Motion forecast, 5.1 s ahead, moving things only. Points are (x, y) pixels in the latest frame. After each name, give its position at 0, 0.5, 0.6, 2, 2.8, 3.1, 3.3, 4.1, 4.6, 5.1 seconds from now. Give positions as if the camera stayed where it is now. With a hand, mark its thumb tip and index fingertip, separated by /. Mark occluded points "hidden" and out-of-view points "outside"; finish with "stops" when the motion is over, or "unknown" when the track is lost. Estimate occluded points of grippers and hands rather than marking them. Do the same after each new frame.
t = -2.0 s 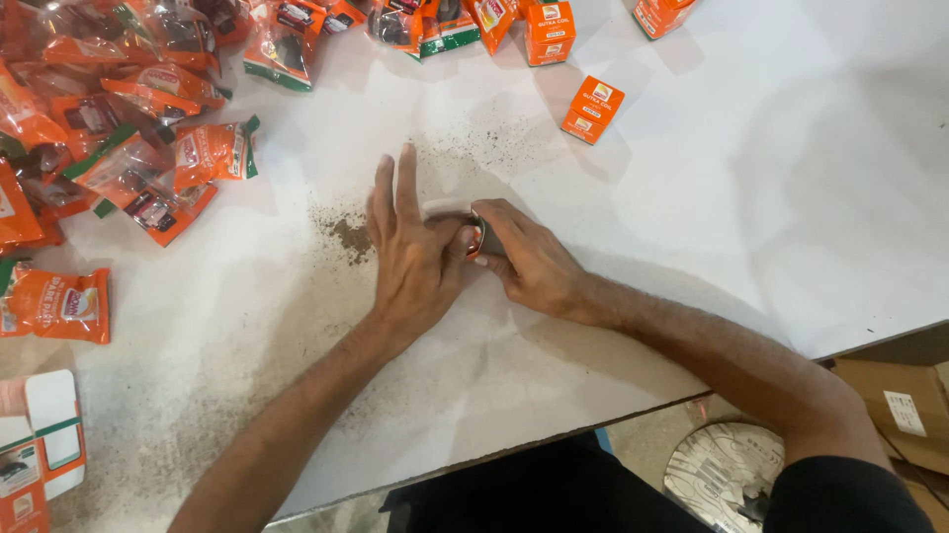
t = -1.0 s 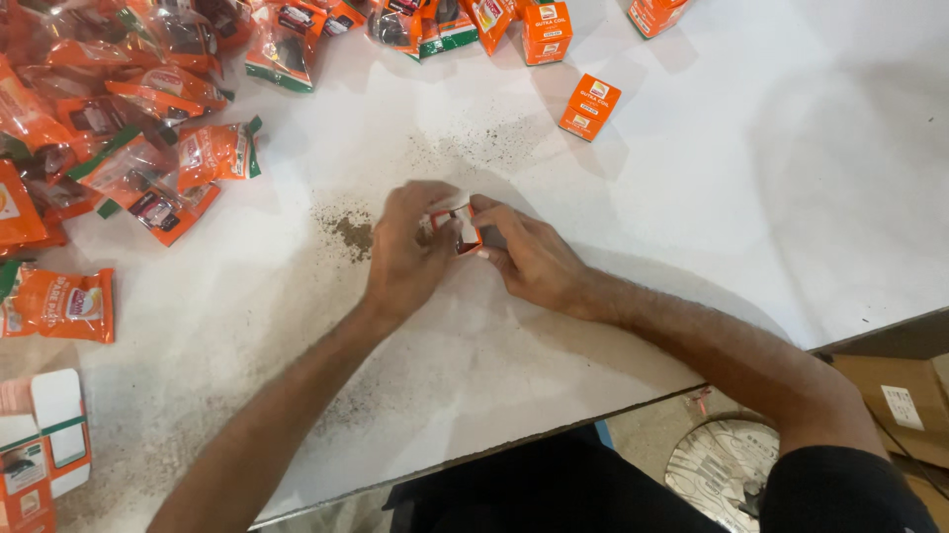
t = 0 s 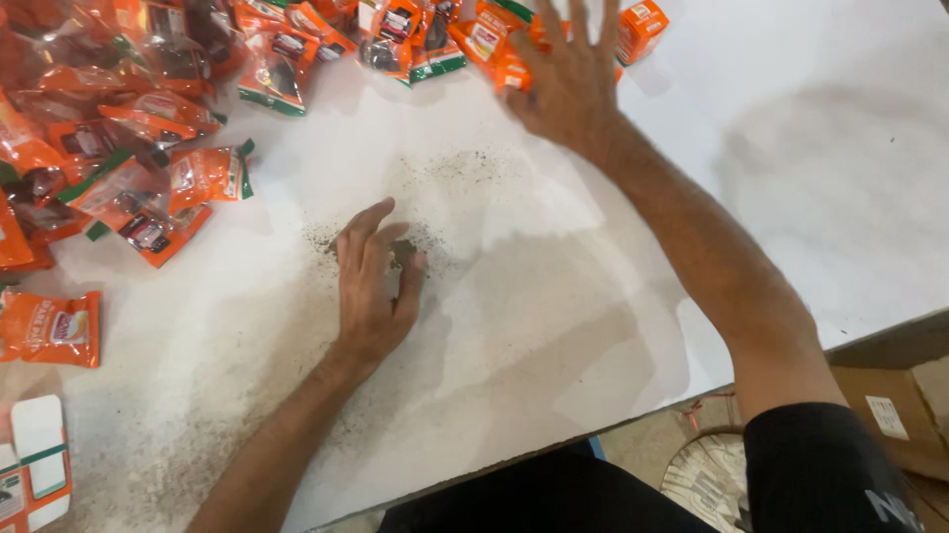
small orange carton: hidden hidden hidden outside outside (85, 168) (61, 112) (437, 256) (442, 263) (425, 270)
orange and green plastic pouch: hidden hidden hidden hidden hidden (167, 216) (167, 216) (354, 263) (433, 284) (437, 272)
left hand: (418, 257)/(403, 229) (437, 252)/(410, 210) (438, 251)/(412, 207) (200, 172)/outside outside (139, 195)/(67, 154) (153, 203)/(101, 171) (343, 297)/(335, 264) (419, 290)/(426, 285) (422, 275)/(420, 255)
right hand: (515, 92)/(520, 37) outside outside (253, 252)/(221, 138) (266, 211)/(258, 96) (253, 213)/(245, 125) (302, 229)/(297, 168) (456, 281)/(420, 238) (443, 298)/(435, 253) (441, 303)/(430, 245)

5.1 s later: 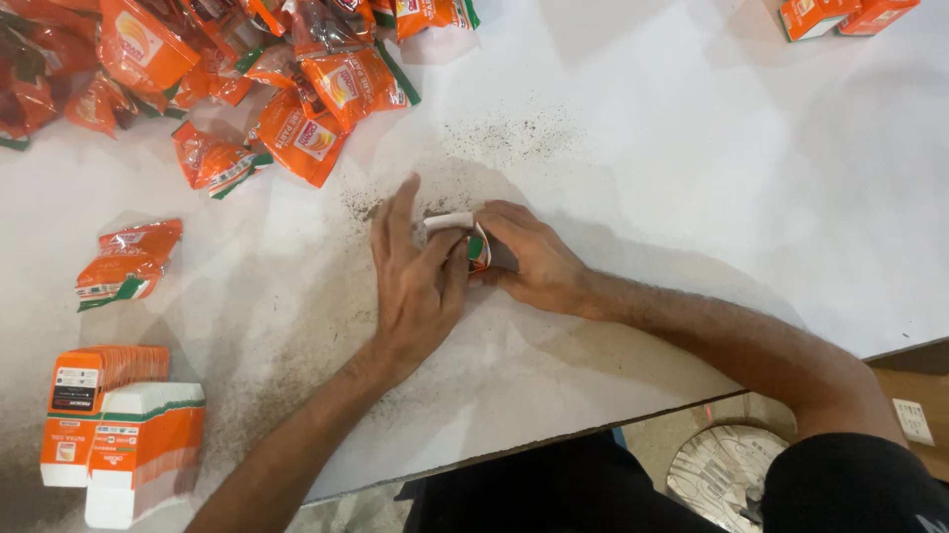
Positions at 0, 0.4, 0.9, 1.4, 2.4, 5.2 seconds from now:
orange and green plastic pouch: (473, 249) (450, 244) hidden hidden hidden hidden
left hand: (459, 250)/(459, 229) (453, 232)/(449, 222) (443, 249)/(450, 226) (458, 270)/(459, 262) (444, 250)/(433, 217) (20, 182)/(4, 180)
right hand: (474, 280)/(467, 220) (476, 268)/(463, 225) (479, 273)/(478, 244) (477, 268)/(470, 235) (555, 192)/(552, 151) unknown

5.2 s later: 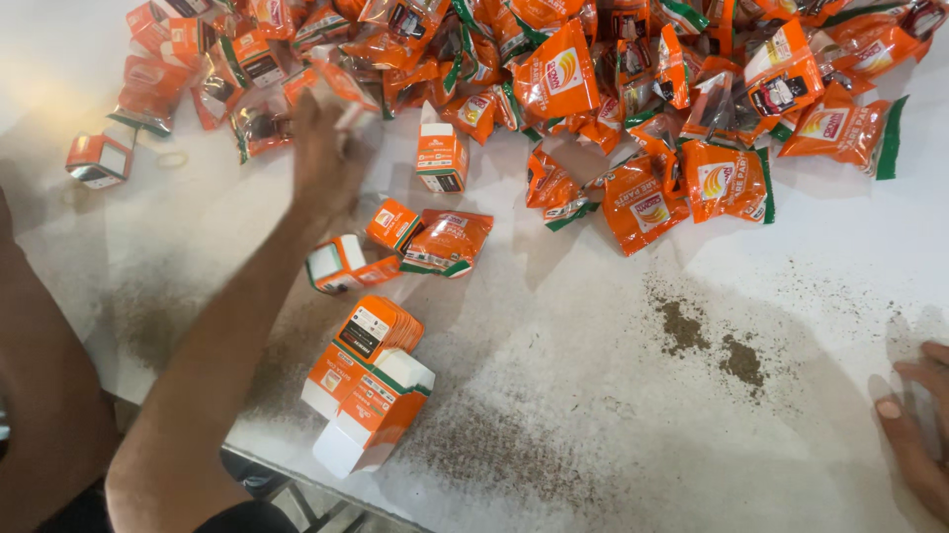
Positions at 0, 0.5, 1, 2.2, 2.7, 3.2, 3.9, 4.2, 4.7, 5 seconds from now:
small orange carton: hidden hidden hidden hidden (843, 235) (803, 222) (808, 379) (807, 369) (787, 379) (783, 382)
small orange carton: hidden hidden hidden (694, 149) (885, 253) stops
small orange carton: hidden hidden hidden hidden (640, 158) (579, 180) (556, 210) stops
orange and green plastic pouch: hidden hidden hidden (704, 276) (704, 276) (704, 276) (658, 207) (677, 216) (813, 393) (831, 391)
left hand: (370, 124)/(362, 119) (271, 30)/outside (307, 86)/(262, 25) (686, 201)/(669, 142) (680, 290)/(724, 249) (685, 267)/(699, 257) (653, 225)/(658, 201) (659, 229)/(632, 182) (793, 402)/(802, 416) (802, 408)/(813, 406)

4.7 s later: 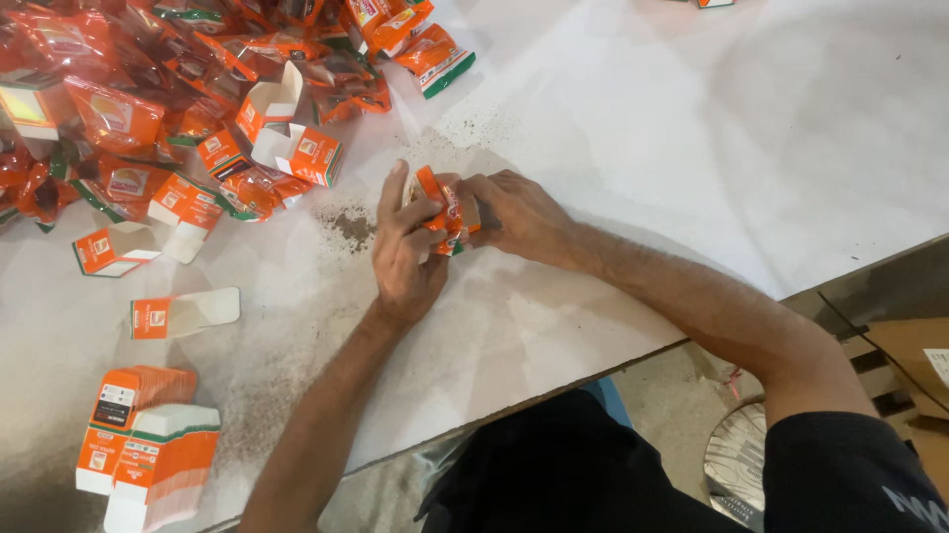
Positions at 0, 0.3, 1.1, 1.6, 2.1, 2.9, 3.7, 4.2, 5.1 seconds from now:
small orange carton: (467, 213) (471, 216) (470, 211) (472, 206) (457, 199) (460, 205) (457, 215) (460, 215) (586, 52)
small orange carton: (304, 154) (304, 154) (304, 154) (304, 154) (304, 154) (304, 154) (304, 154) (304, 154) (453, 184)
orange and green plastic pouch: (442, 210) (461, 201) (452, 202) (461, 192) (458, 200) (466, 212) hidden hidden hidden
left hand: (452, 225)/(435, 230) (468, 224)/(450, 218) (440, 212)/(438, 203) (470, 216)/(456, 214) (456, 207)/(420, 165) (463, 200)/(459, 193) (454, 219)/(463, 199) (467, 239)/(462, 224) (430, 222)/(437, 175)
right hand: (465, 246)/(460, 192) (466, 242)/(460, 187) (471, 245)/(461, 174) (472, 246)/(473, 184) (469, 246)/(462, 172) (475, 243)/(484, 172) (472, 244)/(488, 197) (473, 246)/(485, 187) (468, 214)/(469, 143)

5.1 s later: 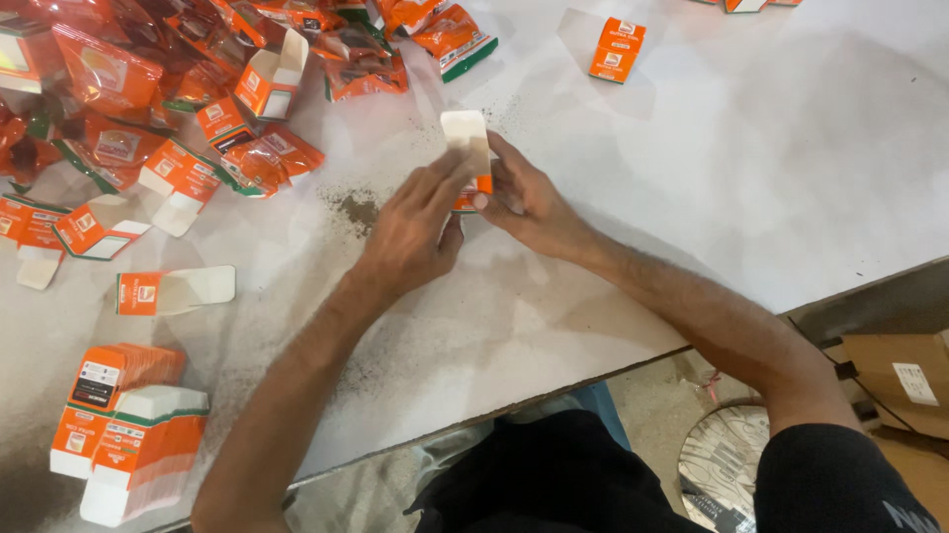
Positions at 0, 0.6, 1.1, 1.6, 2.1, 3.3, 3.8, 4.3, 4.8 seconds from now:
small orange carton: (470, 175) (463, 209) (464, 207) (459, 210) (449, 207) (457, 203) (579, 60) stops
small orange carton: (270, 80) (270, 80) (270, 80) (270, 80) (270, 80) (270, 80) (465, 163) (447, 207) (459, 207)
orange and green plastic pouch: (363, 68) (361, 164) (457, 202) (463, 209) hidden hidden hidden hidden hidden
orange and green plastic pouch: (271, 161) (271, 161) (271, 161) (271, 161) (271, 161) (271, 161) (271, 161) (323, 173) (459, 216)
left hand: (436, 211)/(449, 164) (360, 164)/(347, 129) (448, 231)/(463, 205) (446, 215)/(453, 191) (446, 198)/(436, 194) (432, 238)/(438, 211) (446, 200)/(439, 170) (333, 197)/(335, 170) (446, 227)/(446, 205)
right hand: (477, 206)/(482, 134) (472, 236)/(466, 180) (472, 237)/(462, 183) (464, 246)/(458, 187) (473, 236)/(450, 189) (478, 221)/(468, 192) (467, 221)/(477, 147) (464, 236)/(456, 184) (470, 241)/(456, 195)

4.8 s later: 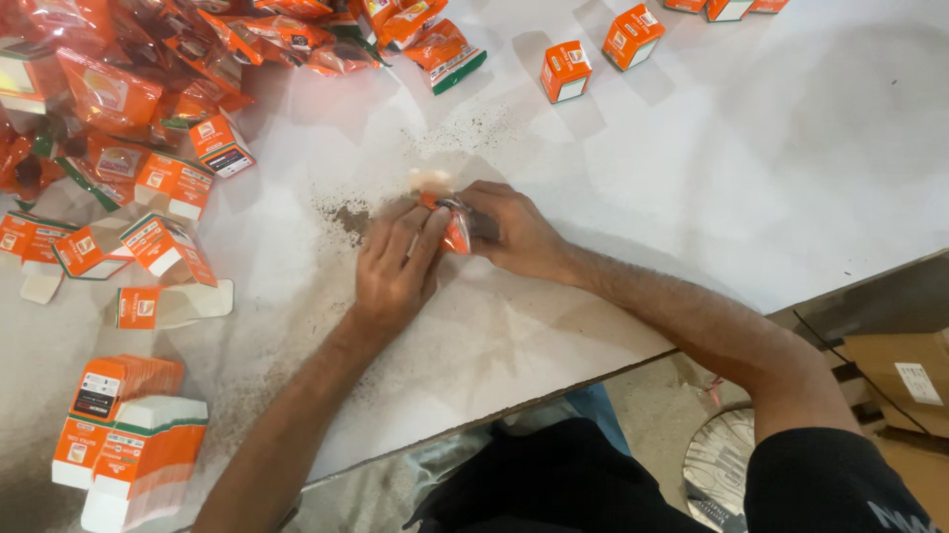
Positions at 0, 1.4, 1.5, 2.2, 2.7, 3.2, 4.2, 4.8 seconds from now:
small orange carton: (452, 215) (433, 219) (434, 222) (441, 229) (487, 177) (563, 109) stops
small orange carton: (160, 306) (160, 306) (160, 306) (160, 306) (160, 306) (444, 204) (463, 232) (447, 221)
orange and green plastic pouch: (446, 55) (446, 55) (446, 55) (446, 55) (446, 55) (446, 55) (451, 229) (447, 219)
left hand: (440, 235)/(439, 213) (425, 224)/(426, 210) (403, 226)/(426, 207) (444, 242)/(436, 225) (320, 274)/(316, 216) (449, 212)/(401, 192) (446, 257)/(448, 231) (451, 219)/(418, 193)
right hand: (465, 249)/(449, 203) (463, 252)/(443, 216) (462, 252)/(444, 220) (466, 250)/(466, 209) (502, 205)/(490, 172) (456, 286)/(438, 222) (467, 260)/(453, 212) (467, 256)/(453, 195)

